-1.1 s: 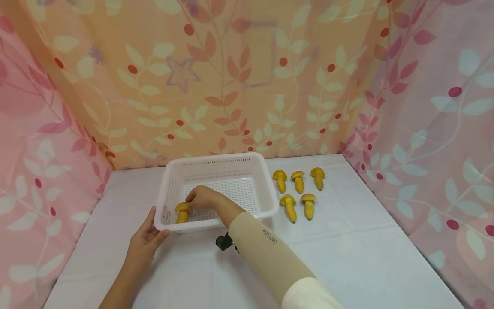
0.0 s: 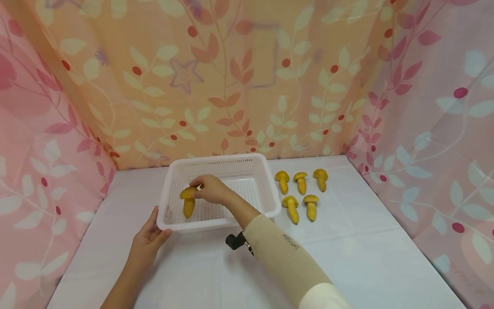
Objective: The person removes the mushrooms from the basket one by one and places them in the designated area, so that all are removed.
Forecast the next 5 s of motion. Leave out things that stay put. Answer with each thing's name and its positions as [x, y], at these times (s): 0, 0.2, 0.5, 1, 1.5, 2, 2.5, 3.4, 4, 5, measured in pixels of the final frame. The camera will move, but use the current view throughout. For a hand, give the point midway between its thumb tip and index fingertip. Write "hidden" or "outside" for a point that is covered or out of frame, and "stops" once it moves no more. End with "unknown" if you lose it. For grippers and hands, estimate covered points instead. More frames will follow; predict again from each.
yellow mushroom: [188, 200] [188, 200] [192, 196] [206, 189] [229, 182] [253, 176] [281, 178] [315, 187] [329, 192] [331, 203]
right hand: [188, 192] [188, 192] [190, 188] [206, 182] [231, 175] [257, 168] [287, 170] [320, 180] [334, 185] [334, 194]

